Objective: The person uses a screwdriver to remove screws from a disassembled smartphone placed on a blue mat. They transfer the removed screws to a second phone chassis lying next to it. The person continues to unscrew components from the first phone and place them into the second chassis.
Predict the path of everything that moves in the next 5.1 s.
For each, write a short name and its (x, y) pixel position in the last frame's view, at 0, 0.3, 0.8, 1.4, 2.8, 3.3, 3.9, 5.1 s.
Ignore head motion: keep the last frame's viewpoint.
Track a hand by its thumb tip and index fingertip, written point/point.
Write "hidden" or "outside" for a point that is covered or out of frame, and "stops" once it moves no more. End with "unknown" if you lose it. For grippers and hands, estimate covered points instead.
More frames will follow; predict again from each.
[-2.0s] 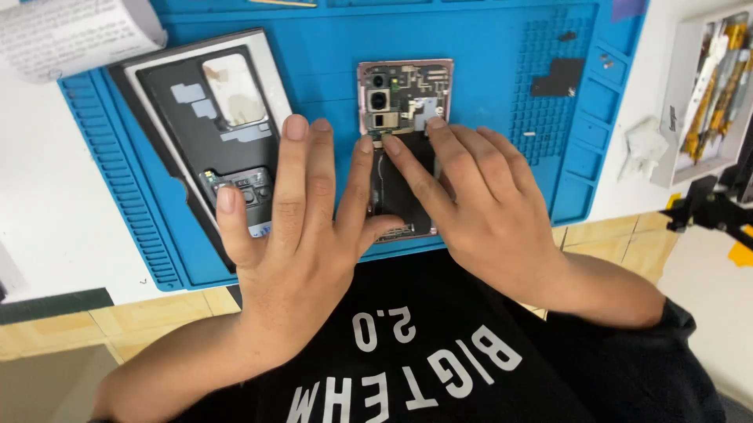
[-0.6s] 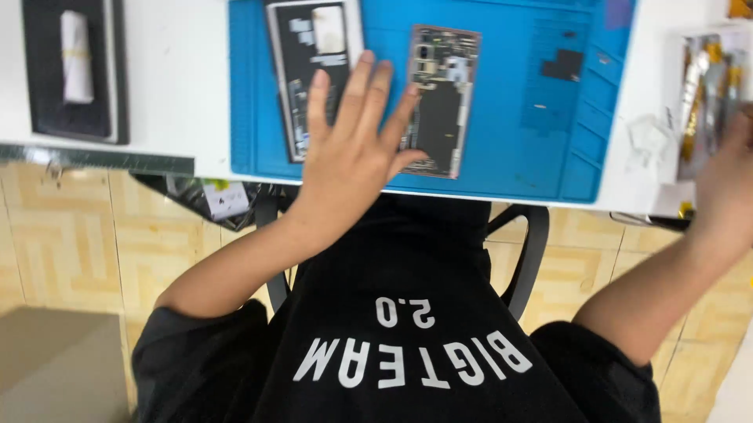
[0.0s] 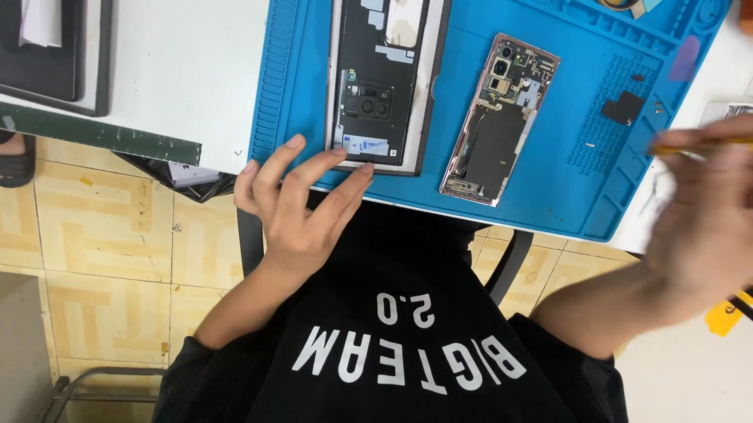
yellow precision screwdriver with silver cap: (704, 145) (445, 75) (542, 129) (623, 178) (682, 105) (639, 92) (611, 114) (617, 129)
left hand: (369, 162)/(368, 171) (359, 155)/(360, 167) (460, 212)/(431, 167) (519, 192)/(521, 179) (530, 157)/(538, 117) (534, 151)/(526, 111) (454, 116)/(442, 95) (436, 86)/(442, 89)
right hand: (732, 144)/(702, 133) (407, 95)/(427, 75) (517, 144)/(641, 89) (569, 180)/(745, 169) (626, 107)/outside (596, 103)/(707, 80) (590, 112)/(675, 112) (564, 134)/(673, 112)

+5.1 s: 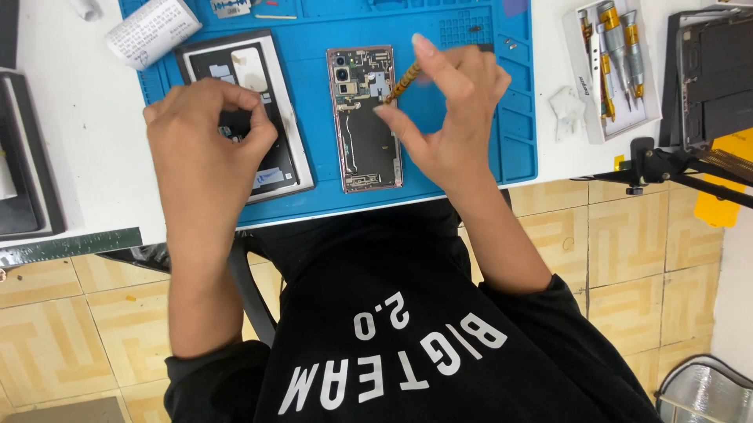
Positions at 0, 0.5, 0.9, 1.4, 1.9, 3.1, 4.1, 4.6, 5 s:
yellow precision screwdriver with silver cap: (404, 82) (399, 83) (394, 85) (449, 105) (454, 110) (369, 57) (337, 81) (351, 79) (350, 74)
left hand: (254, 111)/(253, 111) (294, 128)/(279, 140) (361, 169)/(332, 173) (389, 170)/(339, 171) (374, 157)/(331, 155) (355, 159)/(347, 149) (221, 86)/(207, 76) (229, 75)/(224, 78) (248, 122)/(232, 121)
right hand: (378, 104)/(420, 51) (387, 93)/(404, 57) (384, 103)/(397, 49) (423, 133)/(510, 55) (418, 135)/(524, 63) (360, 79)/(381, 28) (341, 85)/(340, 56) (348, 85)/(346, 52) (350, 83)/(346, 49)

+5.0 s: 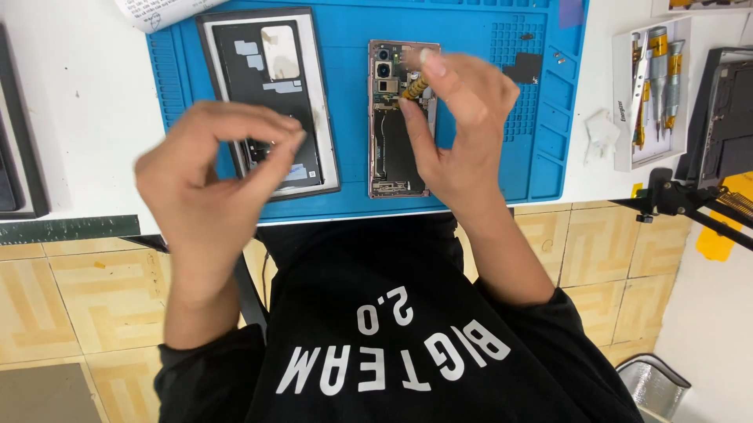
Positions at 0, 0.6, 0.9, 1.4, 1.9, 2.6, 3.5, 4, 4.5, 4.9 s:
yellow precision screwdriver with silver cap: (415, 88) (465, 118) (463, 118) (488, 138) (474, 97) (402, 59) (420, 56) (407, 60) (385, 81) (381, 103)
left hand: (299, 133)/(287, 134) (399, 198)/(335, 207) (406, 203)/(343, 211) (401, 195)/(346, 203) (404, 177)/(368, 172) (391, 172)/(382, 172) (388, 171)/(383, 170) (387, 170)/(384, 171) (385, 174)/(383, 175) (280, 155)/(263, 125)
right hand: (407, 94)/(426, 67) (440, 148)/(522, 59) (438, 151)/(515, 62) (436, 161)/(577, 101) (428, 111)/(543, 61) (384, 82)/(424, 27) (390, 76)/(455, 7) (388, 79)/(431, 22) (382, 99)/(396, 66) (384, 118)/(402, 85)

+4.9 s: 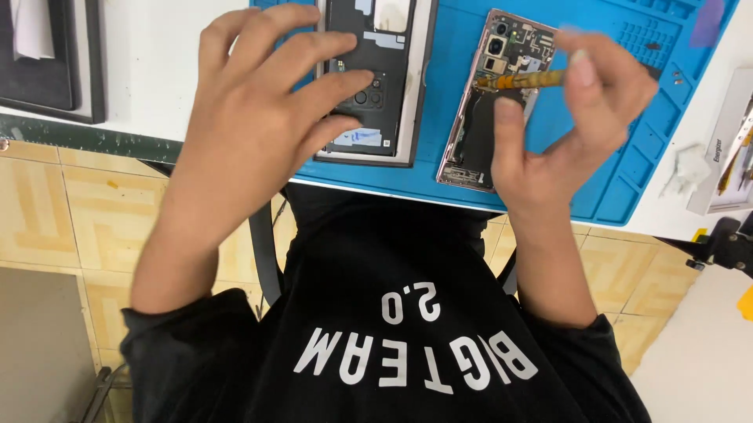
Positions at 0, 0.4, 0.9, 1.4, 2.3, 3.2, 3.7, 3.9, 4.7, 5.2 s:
yellow precision screwdriver with silver cap: (524, 81) (524, 99) (528, 89) (523, 75) (633, 120) (629, 181) (635, 22) (630, 20) (582, 44) (581, 41)
black camera lens cover plate: (362, 92) (371, 45) (354, 35) stops
left hand: (365, 113)/(363, 76) (367, 88)/(375, 44) (401, 108)/(385, 86) (391, 111)/(387, 106) (507, 189)/(502, 170) (522, 168)/(494, 180) (529, 168)/(519, 165) (521, 174)/(512, 176) (373, 112)/(360, 98) (374, 101)/(364, 91)
right hand: (509, 99)/(572, 65) (508, 94)/(560, 88) (508, 84)/(559, 71) (497, 86)/(567, 47) (614, 137)/(708, 90) (560, 161)/(625, 150) (575, 45)/outside (568, 42)/outside (560, 53)/(645, 15) (534, 52)/(636, 14)

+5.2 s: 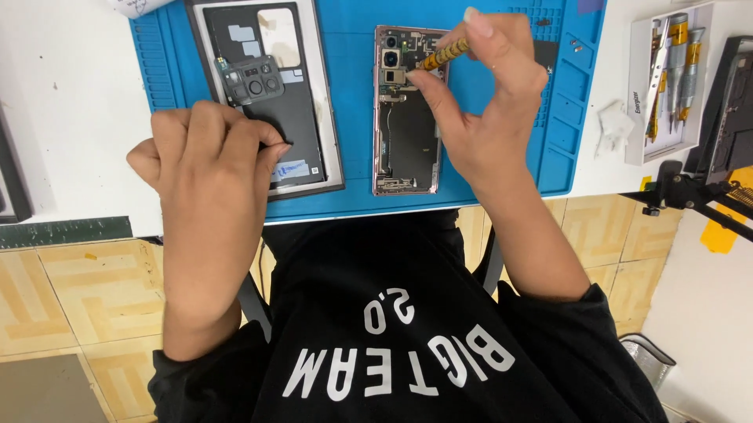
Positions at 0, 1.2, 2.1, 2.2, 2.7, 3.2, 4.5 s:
yellow precision screwdriver with silver cap: (445, 54) (435, 56) (432, 50) (434, 59) (440, 58) (436, 59) (533, 129)
left hand: (284, 143)/(270, 138) (415, 183)/(428, 188) (406, 181)/(428, 179) (405, 181)/(428, 178) (404, 182)/(427, 176) (416, 178)/(432, 173) (459, 202)/(398, 204)
right hand: (415, 67)/(472, 28) (417, 63)/(465, 35) (391, 83)/(472, 19) (408, 62)/(460, 28) (412, 62)/(466, 20) (408, 61)/(456, 22) (509, 153)/(600, 71)

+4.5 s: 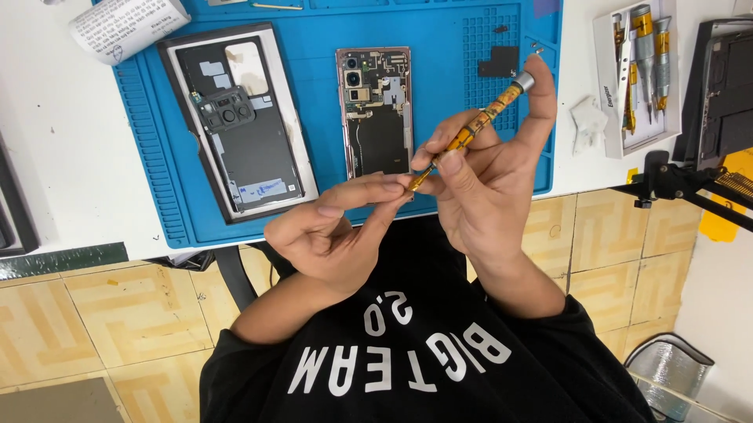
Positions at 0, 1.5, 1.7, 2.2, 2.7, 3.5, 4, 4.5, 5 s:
yellow precision screwdriver with silver cap: (473, 129) (386, 58) (419, 65) (406, 54) (400, 50) (499, 99) (506, 140) (494, 153) (462, 22)
left hand: (406, 204)/(333, 210) (394, 188)/(394, 192) (299, 205)/(284, 199) (222, 167)/(207, 166) (218, 150)/(205, 157) (385, 206)/(352, 215) (419, 203)/(389, 206) (417, 172)/(398, 168) (410, 180)/(412, 162)
right hand: (448, 154)/(534, 68) (373, 80)/(399, 50) (408, 79)/(449, 58) (391, 61)/(419, 28) (390, 58)/(412, 39) (442, 122)/(582, 40) (458, 166)/(575, 103) (448, 159)/(560, 138) (436, 50)/outside

